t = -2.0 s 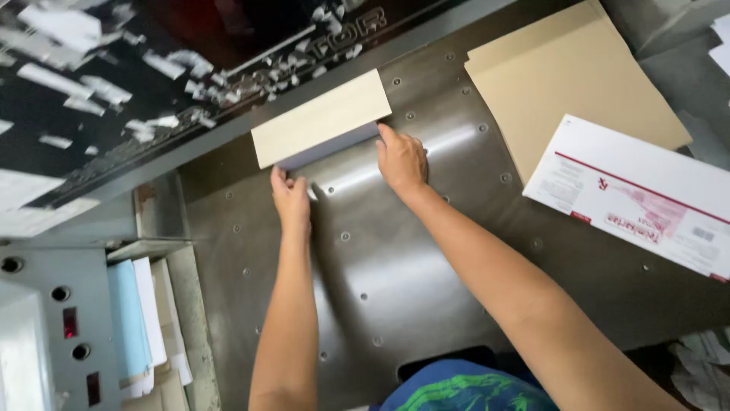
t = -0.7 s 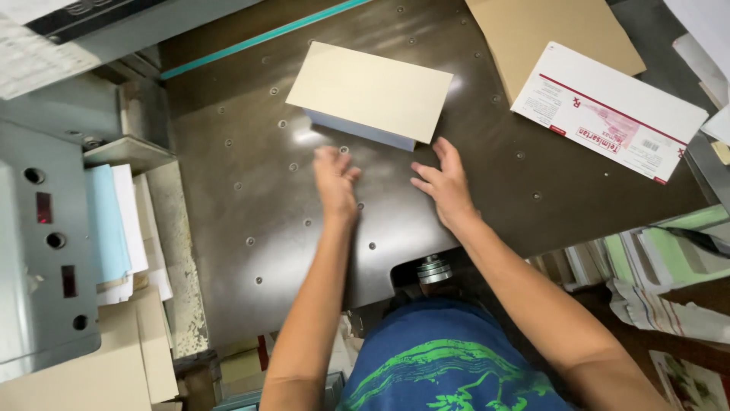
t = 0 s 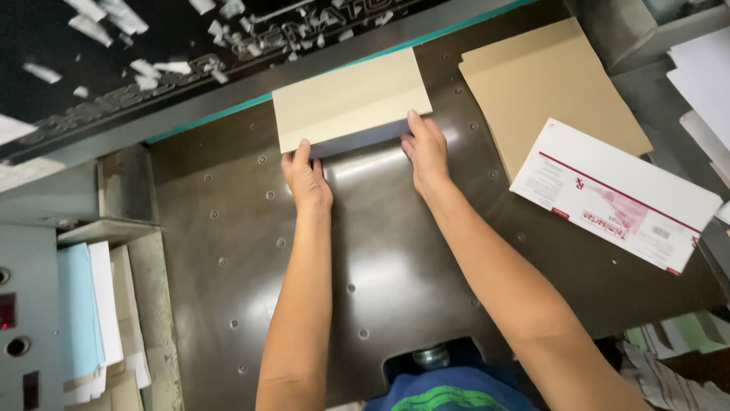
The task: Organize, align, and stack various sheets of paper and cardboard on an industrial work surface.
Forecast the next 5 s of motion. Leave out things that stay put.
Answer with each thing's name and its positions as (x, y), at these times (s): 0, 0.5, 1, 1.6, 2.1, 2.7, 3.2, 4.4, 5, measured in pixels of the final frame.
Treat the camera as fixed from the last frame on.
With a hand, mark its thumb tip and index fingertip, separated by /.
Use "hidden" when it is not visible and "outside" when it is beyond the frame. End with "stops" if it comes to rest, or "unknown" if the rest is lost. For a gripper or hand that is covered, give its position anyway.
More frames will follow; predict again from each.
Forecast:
cream cardboard sheet: (351, 98) hidden hidden (333, 58) (333, 58) (333, 58) (333, 58) hidden (329, 172)
paper stack with tan cover: (356, 126) hidden hidden (340, 68) (340, 68) (340, 68) (340, 68) hidden (332, 202)
left hand: (303, 142)/(294, 139) (296, 79)/(296, 73) (305, 121)/(281, 116) (258, 386)/(243, 373) (271, 386)/(259, 376) (264, 380)/(258, 372) (267, 386)/(256, 377) (299, 99)/(289, 89) (300, 231)/(271, 208)
right hand: (413, 114)/(405, 116) (398, 46)/(397, 48) (380, 117)/(392, 101) (612, 344)/(606, 337) (570, 315)/(576, 304) (567, 310)/(560, 304) (512, 408)/(515, 375) (389, 66)/(392, 70) (386, 225)/(392, 210)

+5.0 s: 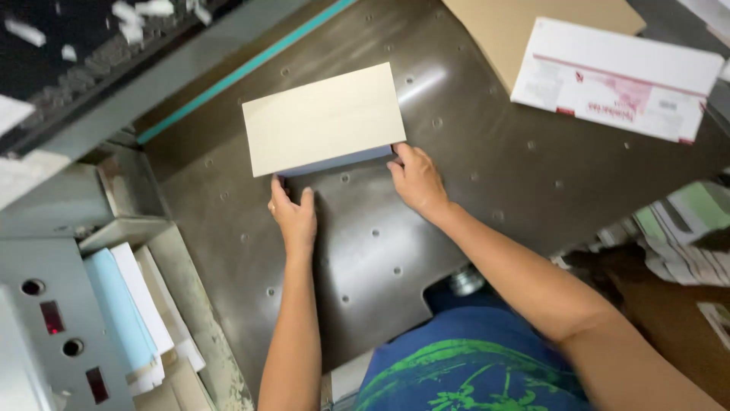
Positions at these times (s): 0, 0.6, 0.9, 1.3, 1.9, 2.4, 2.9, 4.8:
cream cardboard sheet: (324, 120) (352, 213) (350, 215) (356, 214) (486, 222) (218, 329) stops
paper stack with tan cover: (333, 151) (374, 251) (374, 251) (374, 251) (374, 251) (330, 234) (259, 237) hidden
left hand: (308, 191)/(274, 176) (342, 278)/(308, 259) (358, 256)/(318, 241) (336, 270)/(298, 248) (316, 281)/(294, 255) (326, 270)/(299, 249) (272, 264)/(238, 259) unknown
right hand: (392, 163)/(394, 148) (468, 198)/(453, 194) (428, 168)/(424, 180) (424, 186)/(418, 163) (602, 215)/(606, 201) (420, 207)/(408, 198) (331, 216)/(327, 194) outside

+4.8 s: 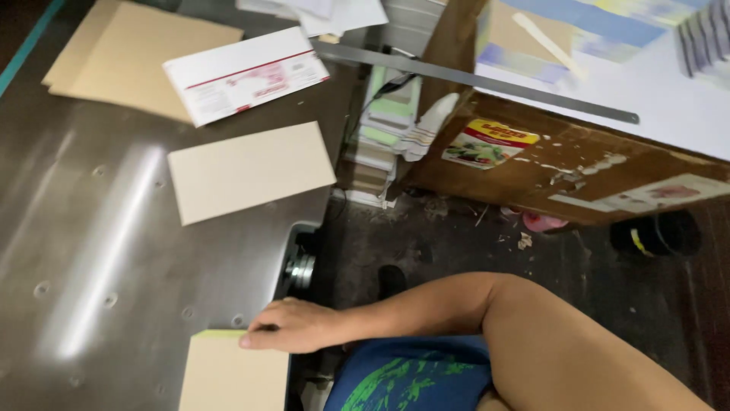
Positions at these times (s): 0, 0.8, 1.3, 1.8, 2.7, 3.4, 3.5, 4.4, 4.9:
paper stack with tan cover: hidden hidden (505, 146) (516, 32) (509, 21) (503, 29) (503, 29) (514, 26) (511, 29)
right hand: (244, 347)/(255, 336) (415, 311)/(399, 298) (541, 160)/(524, 152) (555, 52)/(542, 62) (551, 39)/(537, 44) (550, 45)/(542, 48) (549, 47)/(543, 51) (550, 38)/(542, 37) (546, 43)/(538, 41)

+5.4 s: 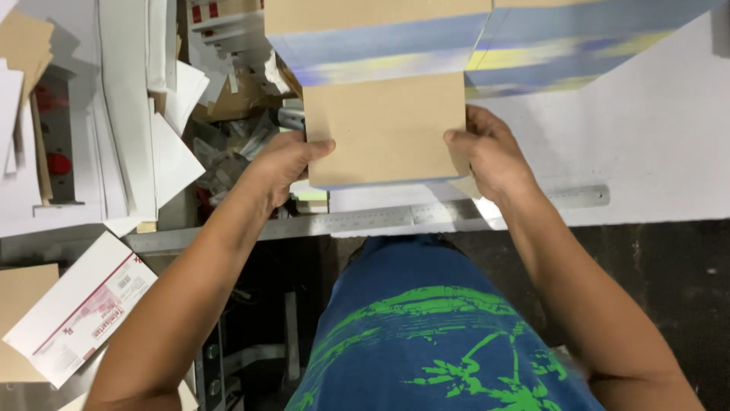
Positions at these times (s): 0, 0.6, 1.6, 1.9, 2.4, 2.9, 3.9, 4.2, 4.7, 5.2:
flat cream stick: (465, 186) (465, 186) (541, 218) (418, 159) stops
left hand: (330, 146)/(334, 148) (372, 170)/(389, 172) (373, 163)/(383, 159) (369, 163)/(378, 158) (349, 172)/(364, 163) (289, 195)/(289, 180) (313, 166)/(321, 154) (313, 166)/(320, 155) (367, 208)/(384, 196) (339, 191)/(364, 178)
right hand: (448, 133)/(447, 111) (496, 159)/(491, 149) (592, 260)/(583, 251) (478, 207)/(467, 202) (502, 154)/(478, 153) (443, 143)/(439, 127) (438, 138)/(440, 120) (442, 138)/(442, 124) (581, 215)/(580, 197) (701, 287)/(677, 262)

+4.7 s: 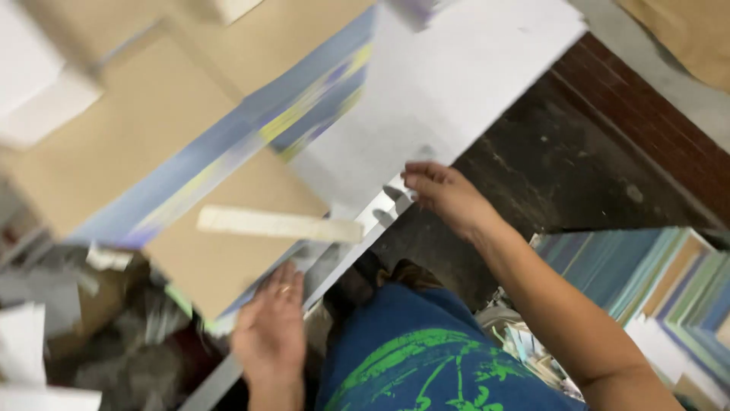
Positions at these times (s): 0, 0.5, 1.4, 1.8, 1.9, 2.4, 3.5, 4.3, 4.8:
left hand: (262, 296)/(273, 274) (241, 300)/(260, 272) (482, 169)/(473, 155) (534, 48)/(526, 35) (548, 24)/(540, 7) outside outside outside outside
right hand: (410, 178)/(405, 166) (511, 164)/(492, 159) (568, 75)/(550, 78) outside outside outside outside outside outside

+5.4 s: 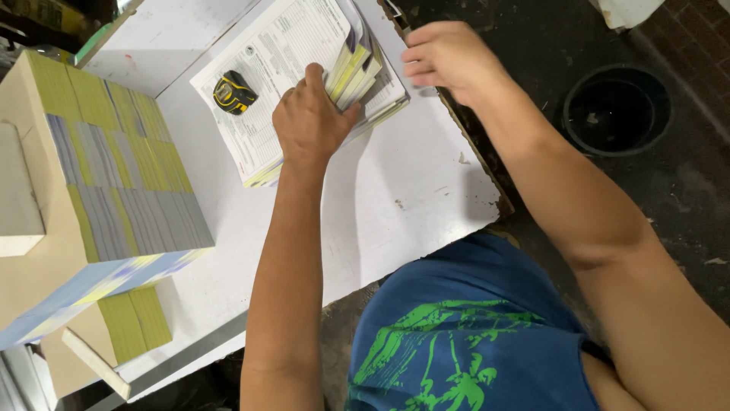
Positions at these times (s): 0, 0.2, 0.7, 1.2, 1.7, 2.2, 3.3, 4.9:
black and yellow tape measure: (235, 92) (235, 92) (235, 92) (235, 92) (235, 92) (235, 92) (307, 171) (181, 228)
bundle of printed forms: (283, 78) (283, 75) (281, 77) (283, 78) (283, 76) (302, 72) (311, 61) (360, 148)
left hand: (357, 108)/(320, 78) (358, 105)/(322, 77) (356, 104)/(319, 75) (352, 106)/(314, 76) (344, 100)/(308, 72) (294, 113)/(249, 55) (311, 193)/(285, 168) (165, 294)/(223, 235)
right hand: (412, 57)/(405, 45) (425, 97)/(416, 84) (386, 149)/(392, 108) (383, 136)/(385, 109) (345, 109)/(339, 82) (318, 82)/(355, 69) (290, 73)/(304, 65) (340, 140)/(329, 100)

